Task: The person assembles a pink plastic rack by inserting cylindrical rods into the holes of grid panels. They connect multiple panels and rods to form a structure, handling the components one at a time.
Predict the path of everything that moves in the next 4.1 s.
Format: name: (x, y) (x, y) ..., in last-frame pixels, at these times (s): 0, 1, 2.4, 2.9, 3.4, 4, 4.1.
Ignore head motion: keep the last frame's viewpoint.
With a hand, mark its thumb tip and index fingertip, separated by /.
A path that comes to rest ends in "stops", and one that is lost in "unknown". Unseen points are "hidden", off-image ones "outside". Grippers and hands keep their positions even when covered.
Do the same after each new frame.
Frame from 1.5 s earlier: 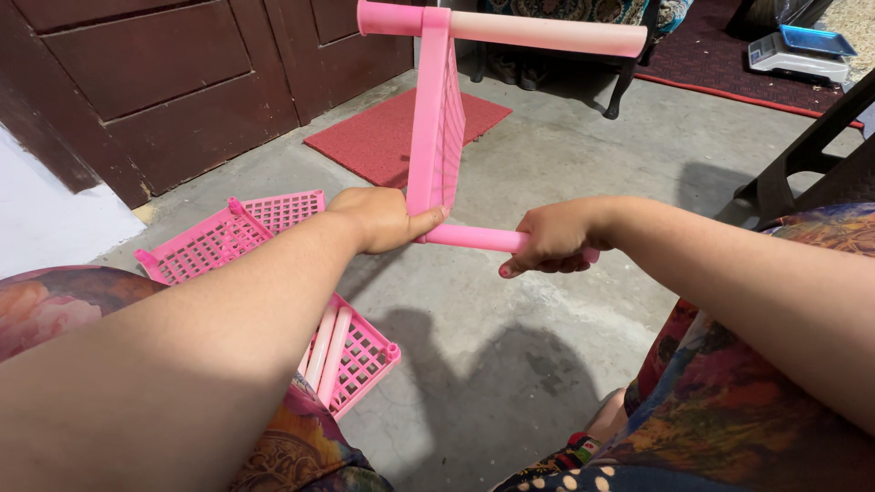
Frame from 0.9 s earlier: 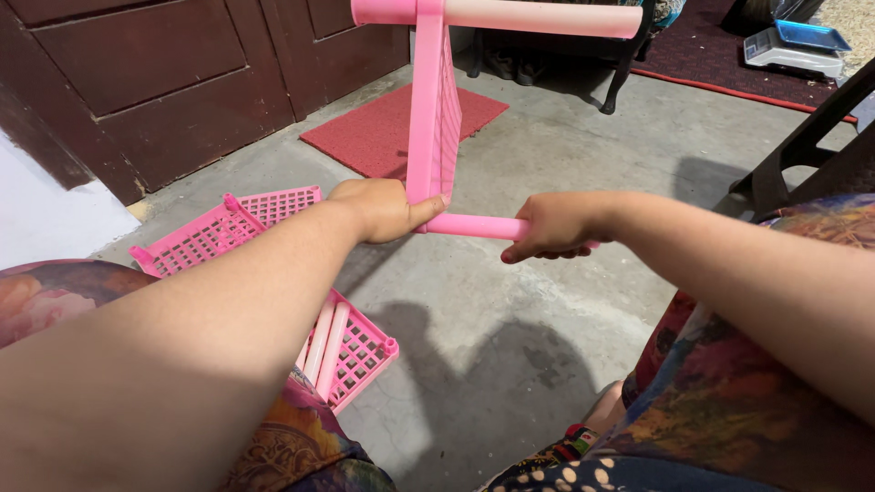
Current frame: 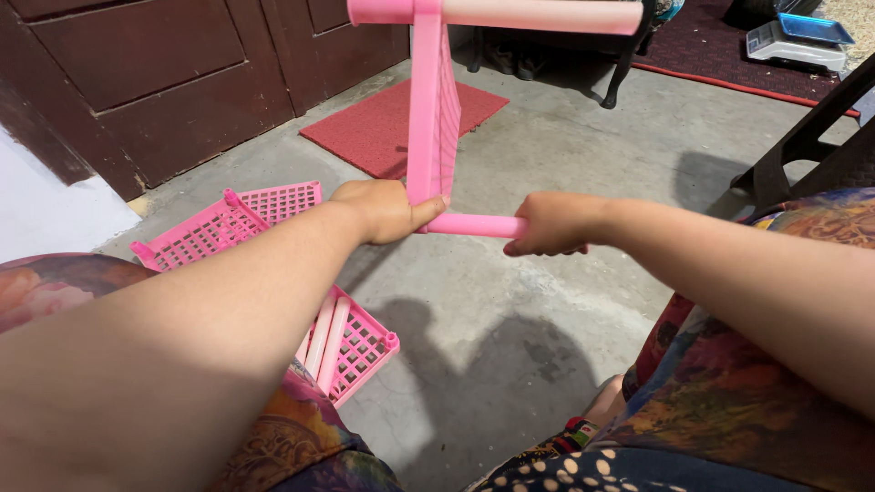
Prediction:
left hand: (445, 206)/(411, 232) (440, 203)/(409, 229) (438, 203)/(404, 240) (438, 221)/(390, 245) (439, 222)/(406, 250) stops
right hand: (510, 254)/(536, 252) (508, 238)/(521, 243) (501, 249)/(516, 243) (509, 281)/(540, 260) (510, 263)/(534, 263) (512, 271)/(543, 266) (512, 272)/(543, 266)

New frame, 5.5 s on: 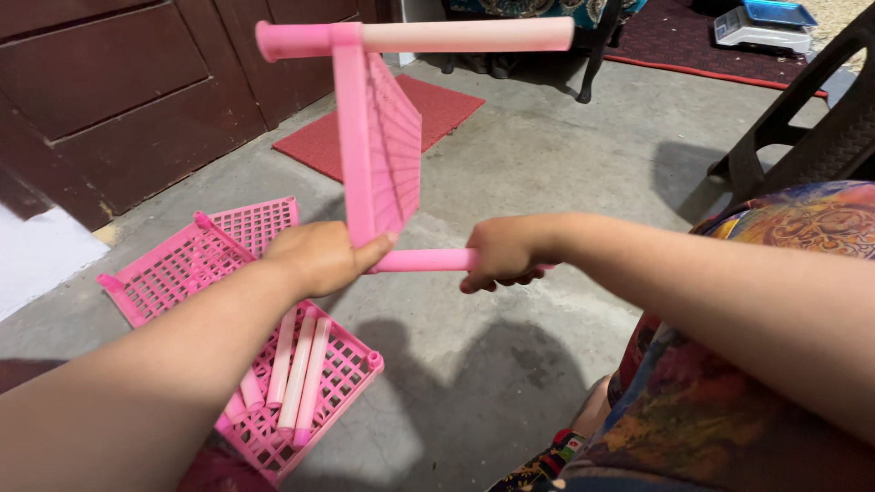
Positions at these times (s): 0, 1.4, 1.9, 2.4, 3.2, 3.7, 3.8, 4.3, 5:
pink grid panel with legs: (380, 148) (383, 112) (376, 111) (373, 112) (382, 115) (422, 160) (424, 163) (426, 197) (430, 296)
pink rod: (462, 260) (484, 211) (479, 195) (478, 193) (447, 121) outside outside (516, 77) (430, 126)
left hand: (394, 242)/(361, 267) (405, 207)/(368, 231) (400, 189)/(360, 224) (400, 191)/(360, 225) (251, 58)/(267, 109) (423, 226)/(403, 174) (425, 216)/(409, 192) (424, 156)/(414, 162) (308, 319)/(301, 329)
right hand: (470, 291)/(498, 287) (538, 138)/(524, 182) (563, 99)/(535, 150) (509, 132)/(501, 164) (486, 148)/(501, 149) outside/(559, 30) outside/(571, 21) (429, 274)/(445, 221) (439, 268)/(438, 257)

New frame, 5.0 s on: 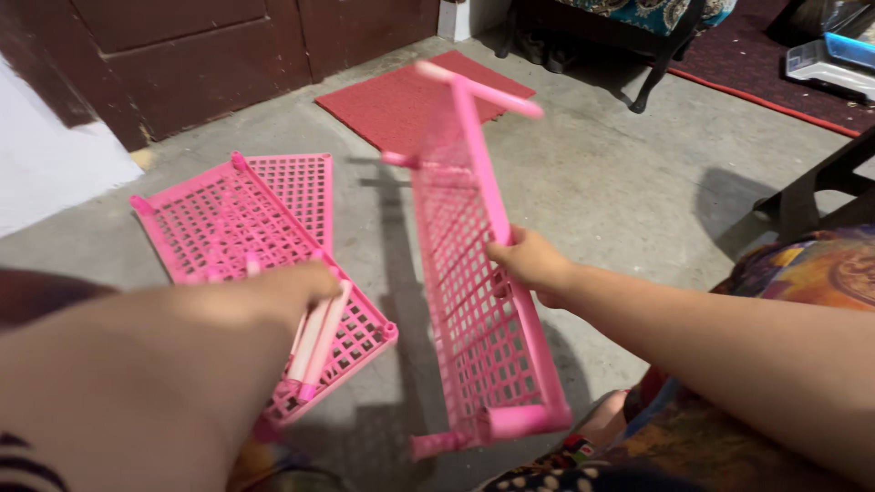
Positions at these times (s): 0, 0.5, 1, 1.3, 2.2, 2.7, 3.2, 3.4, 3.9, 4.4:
pink grid panel with legs: (472, 273) (471, 268) (453, 271) (460, 269) (465, 249) (441, 186) (448, 190) (434, 191) (415, 200) (423, 208)
pink rod: (503, 98) (484, 105) (493, 108) (501, 111) (499, 93) (506, 82) (497, 90) (491, 93) (490, 99) (488, 102)
pale pink rod with dark tip: (325, 339) (342, 320) (343, 316) (370, 250) (554, 115) (583, 100) (560, 132) (557, 130) (528, 234) (525, 195)
left hand: (342, 277)/(333, 286) (330, 368)/(324, 361) (319, 358)/(316, 353) (374, 284)/(370, 284) (498, 346)/(468, 337) (459, 160)/(410, 152) (483, 154)/(424, 166) (457, 156)/(403, 164) (424, 209)/(381, 193) (438, 219)/(402, 203)
right hand: (487, 246)/(485, 235) (478, 246)/(485, 228) (466, 272)/(469, 227) (462, 245)/(470, 220) (550, 95)/(531, 117) (569, 87)/(556, 100) (548, 118)/(537, 130) (543, 140)/(521, 112) (524, 200)/(472, 195) (494, 218)/(509, 204)

